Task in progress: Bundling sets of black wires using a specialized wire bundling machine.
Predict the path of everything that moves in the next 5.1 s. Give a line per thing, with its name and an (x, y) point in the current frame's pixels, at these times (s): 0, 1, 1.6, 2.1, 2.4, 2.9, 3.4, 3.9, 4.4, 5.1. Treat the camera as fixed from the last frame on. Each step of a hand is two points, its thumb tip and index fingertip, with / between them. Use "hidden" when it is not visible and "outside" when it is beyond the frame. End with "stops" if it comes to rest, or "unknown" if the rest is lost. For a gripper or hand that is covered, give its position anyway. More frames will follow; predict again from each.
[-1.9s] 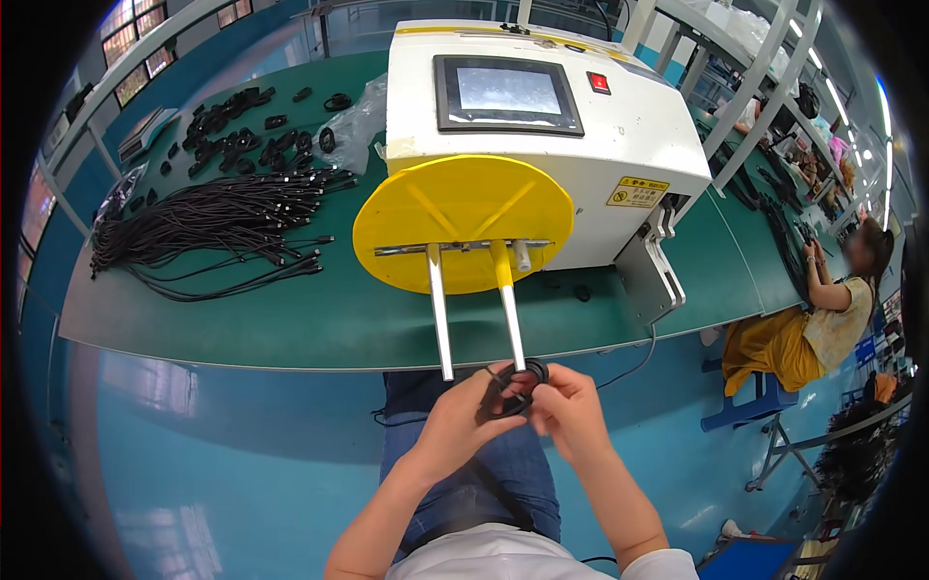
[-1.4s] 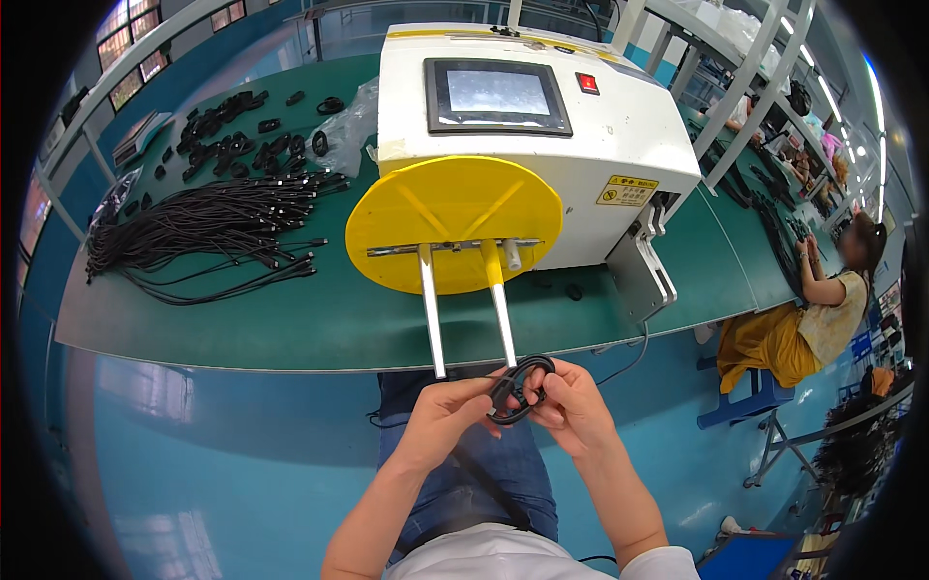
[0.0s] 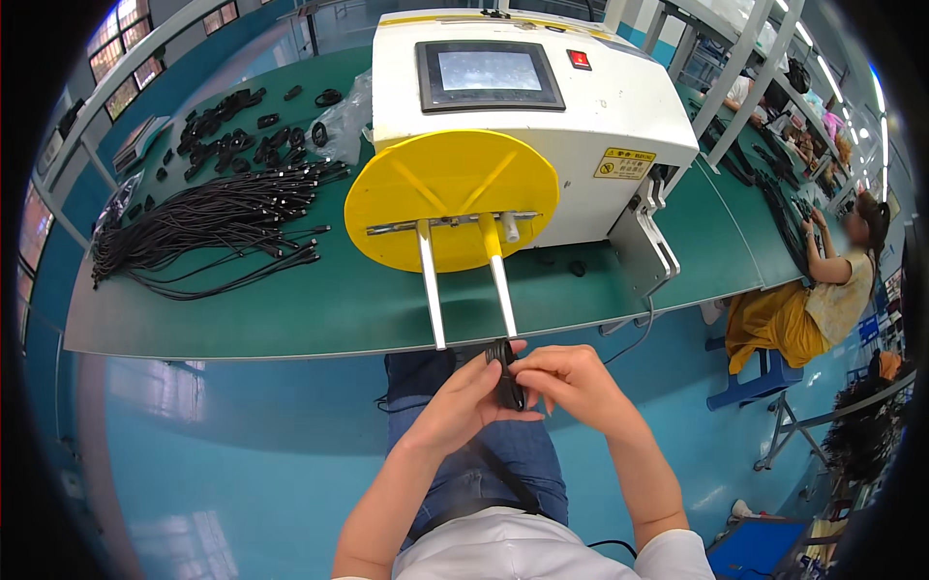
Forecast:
black cable: (505, 374) (488, 377) (460, 384) (423, 380) (432, 365) (416, 354) (375, 333) (336, 270) hidden hidden
black cable: hidden hidden hidden hidden hidden hidden hidden hidden (221, 291) (189, 309)
left hand: (495, 361)/(524, 348) (466, 350)/(499, 337) (429, 345)/(462, 341) (390, 344)/(419, 343) (379, 340)/(412, 312) (365, 339)/(406, 322) (362, 322)/(389, 301) (321, 252)/(331, 247) (299, 261)/(288, 247) (207, 291)/(210, 293)
right hand: (521, 375)/(514, 377) (541, 350)/(533, 333) (530, 364)/(519, 347) (482, 387)/(472, 373) (459, 387)/(452, 371) (440, 374)/(436, 371) (408, 366)/(406, 354) (446, 351)/(439, 331) (449, 335)/(441, 322) (436, 340)/(423, 330)

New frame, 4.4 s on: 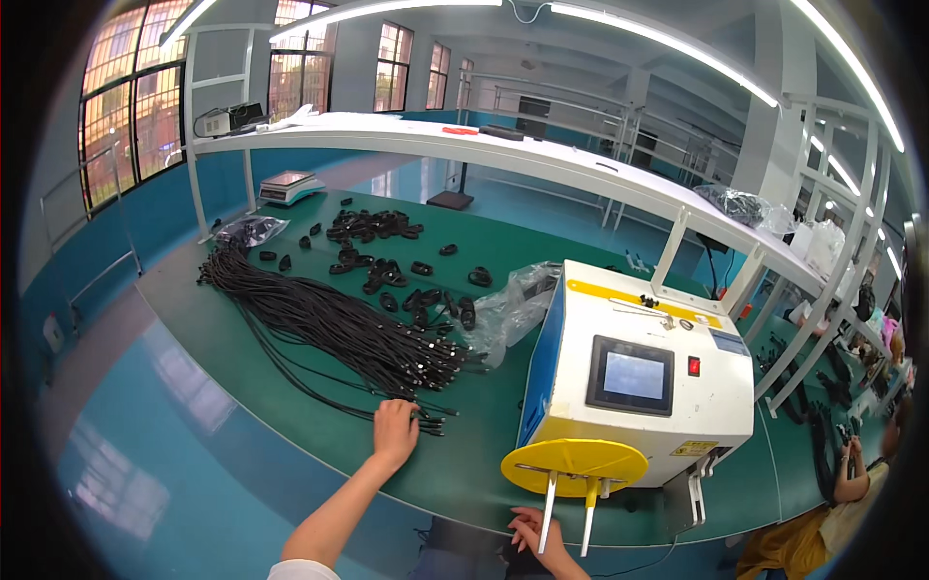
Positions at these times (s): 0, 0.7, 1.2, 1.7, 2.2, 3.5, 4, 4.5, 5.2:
black cable: (341, 406) (305, 402) (471, 469) (485, 457) (527, 463) (489, 483) (487, 480) (490, 473) (528, 489)
left hand: (419, 421)/(416, 407) (330, 400)/(330, 402) (554, 505)/(553, 503) (578, 492)/(578, 488) (549, 472)/(548, 469) (477, 486)/(485, 479) (476, 484)/(485, 475) (479, 478)/(488, 470) (475, 493)/(489, 483)
right hand: (516, 525)/(513, 512) (506, 525)/(497, 515) (570, 563)/(565, 552) (587, 505)/(592, 500) (588, 492)/(593, 490) (587, 490)/(596, 495) (618, 501)/(621, 499) (609, 514)/(611, 512) (603, 523)/(605, 522)

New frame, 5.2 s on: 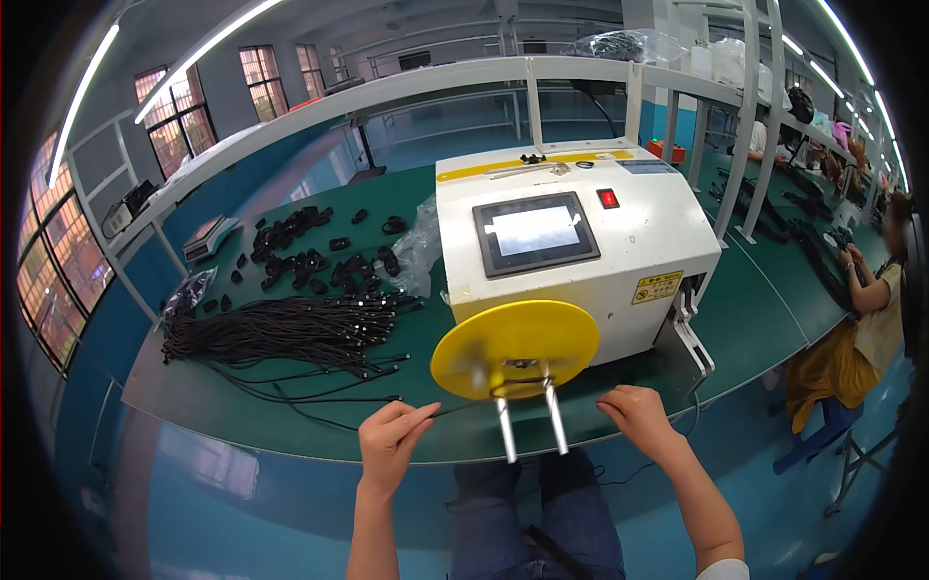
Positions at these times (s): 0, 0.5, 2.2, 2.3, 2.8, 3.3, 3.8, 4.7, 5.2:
black cable: (486, 397) (528, 398) (537, 394) (537, 395) (528, 406) stops
left hand: (434, 421)/(439, 405) (488, 442)/(497, 422) (545, 421)/(543, 379) (545, 421)/(542, 379) (515, 455)/(495, 412) (494, 430)/(495, 421) (492, 434)/(492, 427) (515, 440)/(506, 438) (493, 439)/(495, 437)

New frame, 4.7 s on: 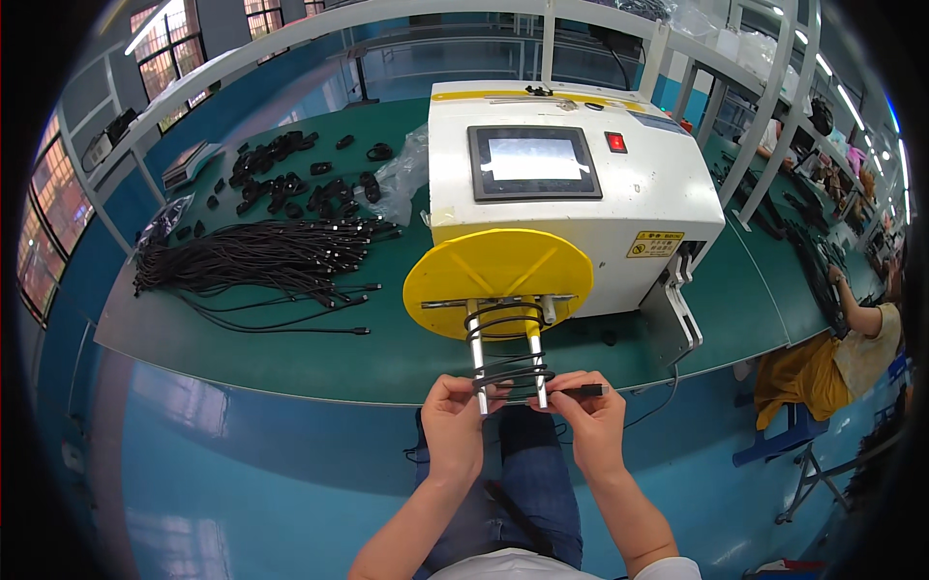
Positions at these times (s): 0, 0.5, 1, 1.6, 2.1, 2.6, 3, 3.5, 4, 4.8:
left hand: (487, 388)/(478, 385) (463, 385)/(466, 384) (466, 386)/(471, 396) (456, 391)/(445, 397) (459, 401)/(450, 407) (451, 404)/(453, 401) (477, 401)/(481, 395) (450, 399)/(451, 384) (479, 420)/(467, 381) (497, 366)/(502, 317)
right hand: (554, 396)/(556, 388) (551, 390)/(553, 381) (533, 405)/(531, 393) (534, 389)/(525, 381) (542, 382)/(532, 368) (535, 397)/(524, 377) (508, 430)/(500, 408) (556, 399)/(547, 386) (531, 393)/(530, 385) (543, 332)/(541, 315)

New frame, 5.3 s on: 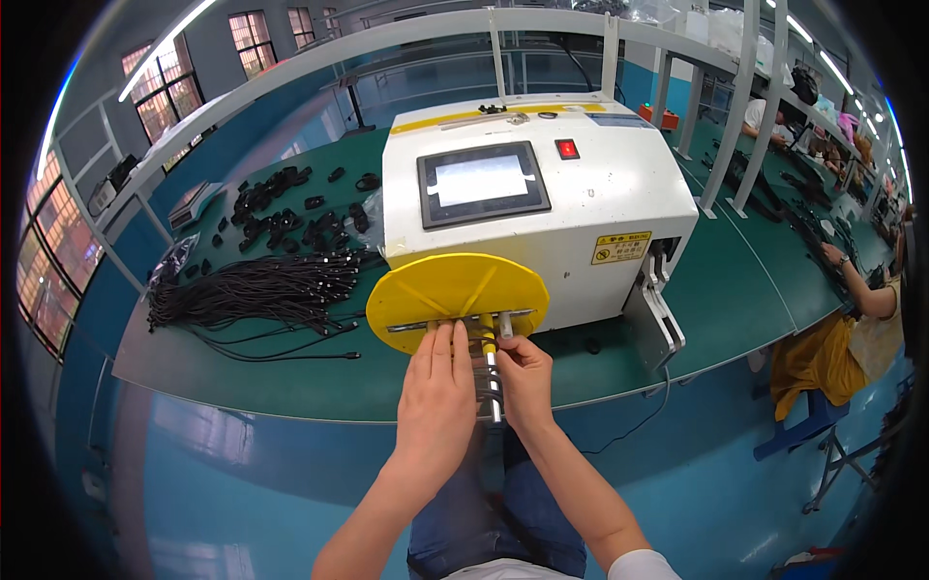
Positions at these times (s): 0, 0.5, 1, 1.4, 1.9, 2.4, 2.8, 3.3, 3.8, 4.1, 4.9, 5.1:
black cable: (476, 365) (481, 375) (484, 382) (487, 389) (487, 479) (469, 492) (461, 488) (474, 484) (483, 509) (490, 533) (490, 559) (490, 556)
left hand: (458, 387)/(458, 335) (463, 374)/(460, 333) (465, 390)/(473, 348) (473, 394)/(478, 357) (499, 491)/(492, 462) (478, 486)/(506, 485) (461, 482)/(498, 487) (496, 498)/(494, 478) (501, 529)/(502, 497) (501, 545)/(502, 521) (501, 574)/(502, 558) (506, 566)/(505, 546)
right hand: (491, 350)/(489, 342) (484, 381)/(485, 345) (488, 400)/(488, 355) (495, 409)/(491, 371) (512, 481)/(503, 468) (477, 477)/(481, 488) (468, 483)/(470, 490) (485, 486)/(475, 494) (485, 525)/(476, 524) (497, 536)/(490, 541) (480, 568)/(485, 572) (482, 562)/(487, 567)

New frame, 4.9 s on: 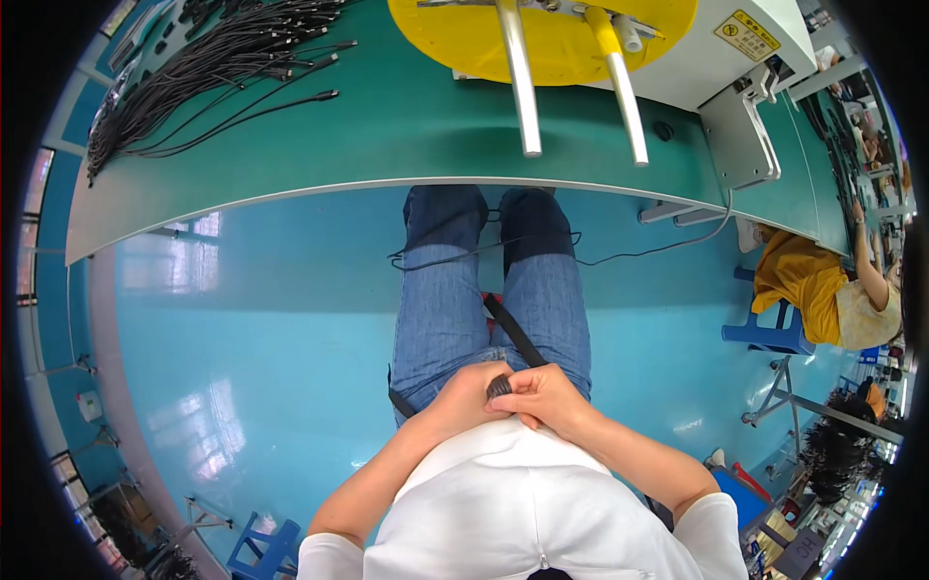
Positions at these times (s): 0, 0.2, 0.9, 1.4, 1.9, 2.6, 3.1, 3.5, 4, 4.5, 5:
black cable: (499, 389) (500, 383) (469, 332) (465, 320) (467, 287) (539, 216) (560, 232) (534, 230) (511, 234) (529, 248) (544, 248)
small black tie band: (628, 110) (628, 110) (628, 110) (628, 110) (628, 110) (625, 153) (592, 214) hidden hidden hidden (537, 278)
left hand: (510, 409)/(512, 386) (516, 398)/(516, 370) (480, 332)/(506, 305) (467, 322)/(489, 296) (498, 288)/(492, 280) (560, 243)/(560, 186) (587, 275)/(594, 251) (537, 255)/(520, 228) (560, 253)/(529, 229) (545, 270)/(521, 228) (574, 286)/(555, 226)
right hand: (491, 404)/(495, 409) (493, 394)/(496, 401) (489, 334)/(478, 318) (485, 346)/(477, 330) (691, 174)/(690, 161) (610, 159)/(614, 154) (594, 212)/(589, 217) (531, 264)/(518, 247) (543, 268)/(545, 239) (539, 270)/(526, 252) (546, 267)/(538, 257)

